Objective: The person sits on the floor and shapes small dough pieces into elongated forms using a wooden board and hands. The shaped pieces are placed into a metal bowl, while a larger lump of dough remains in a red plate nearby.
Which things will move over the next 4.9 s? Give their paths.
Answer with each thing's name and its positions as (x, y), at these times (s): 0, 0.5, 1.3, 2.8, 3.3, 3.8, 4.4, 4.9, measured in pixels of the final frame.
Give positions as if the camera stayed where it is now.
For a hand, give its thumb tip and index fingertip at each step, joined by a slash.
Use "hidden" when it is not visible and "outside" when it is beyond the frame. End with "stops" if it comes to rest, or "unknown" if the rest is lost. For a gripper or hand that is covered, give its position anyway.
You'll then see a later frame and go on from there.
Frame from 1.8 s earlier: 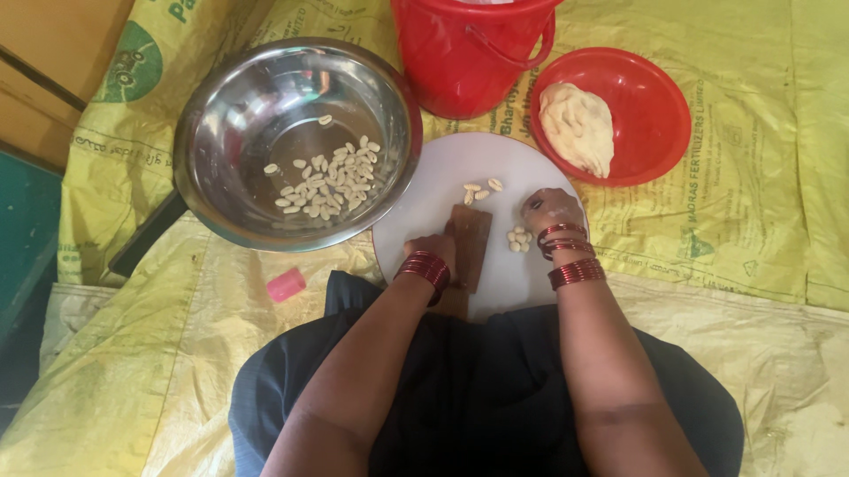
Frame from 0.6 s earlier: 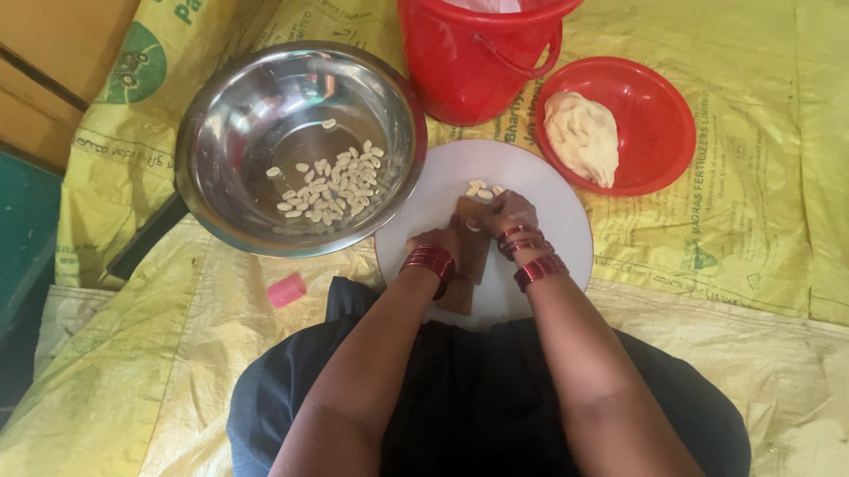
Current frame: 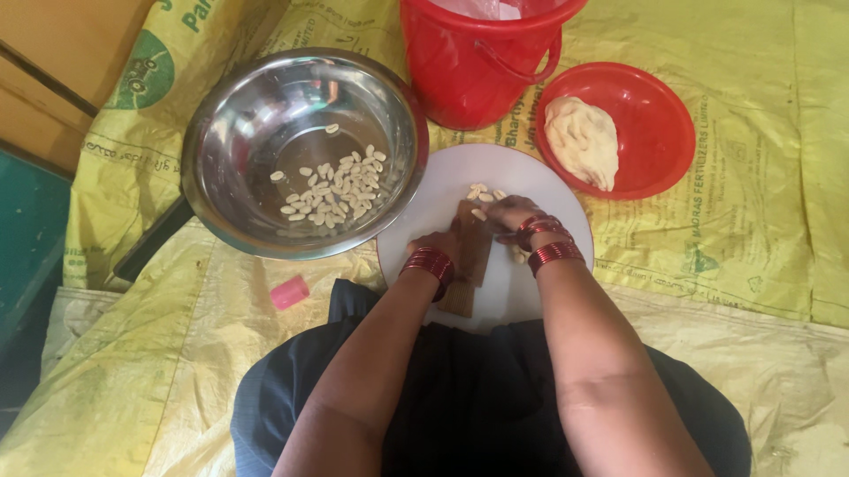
small dough piece: hidden hidden hidden (471, 241) (477, 226) (482, 208) hidden hidden
left hand: (469, 279)/(454, 213) (465, 265)/(455, 215) (467, 271)/(455, 218) (470, 272)/(454, 211) (465, 271)/(455, 214) (465, 270)/(454, 215) (461, 264)/(455, 215) (473, 284)/(455, 219)
right hand: (481, 203)/(489, 211) (502, 196)/(497, 205) (537, 231)/(533, 227) (471, 242)/(494, 222) (483, 205)/(500, 206) (485, 196)/(494, 212) (487, 197)/(504, 209) (515, 197)/(512, 199)

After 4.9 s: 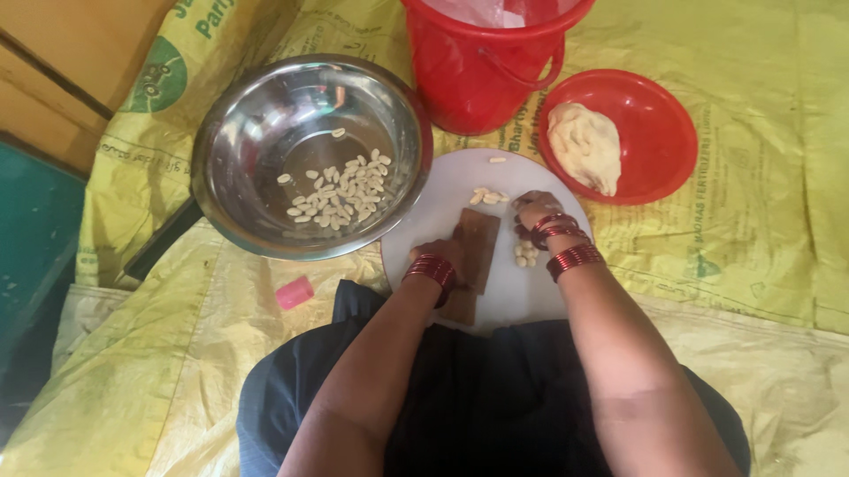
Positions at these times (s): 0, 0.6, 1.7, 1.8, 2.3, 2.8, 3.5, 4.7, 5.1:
small dough piece: hidden (530, 246) (471, 251) (470, 252) (476, 235) (488, 209) (496, 211) stops
small dough piece: hidden hidden hidden hidden hidden hidden (532, 248) (479, 249) (473, 254)
left hand: (472, 286)/(455, 222) (466, 276)/(458, 223) (461, 261)/(456, 239) (469, 262)/(458, 251) (468, 280)/(453, 260) (462, 268)/(453, 227) (463, 263)/(456, 240) (470, 280)/(455, 232) (466, 271)/(454, 225)
right hand: (514, 202)/(512, 204) (535, 245)/(530, 242) (473, 253)/(475, 240) (471, 255)/(478, 244) (481, 211)/(495, 213) (485, 203)/(497, 205) (541, 250)/(526, 241) (480, 252)/(480, 240) (471, 257)/(489, 239)

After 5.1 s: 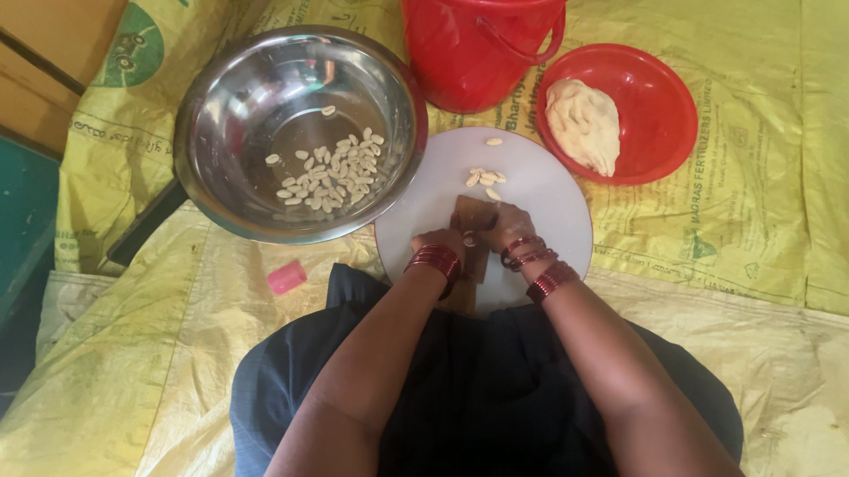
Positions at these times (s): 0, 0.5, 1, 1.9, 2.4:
small dough piece: (470, 240) (471, 212) (478, 188) stops
left hand: (462, 257)/(450, 209) (457, 257)/(448, 214) (454, 258)/(447, 212) (467, 264)/(451, 208) (458, 230)/(447, 210)
right hand: (468, 242)/(487, 224) (503, 195)/(500, 204) (517, 200)/(501, 190) (475, 240)/(476, 227) (468, 227)/(494, 214)

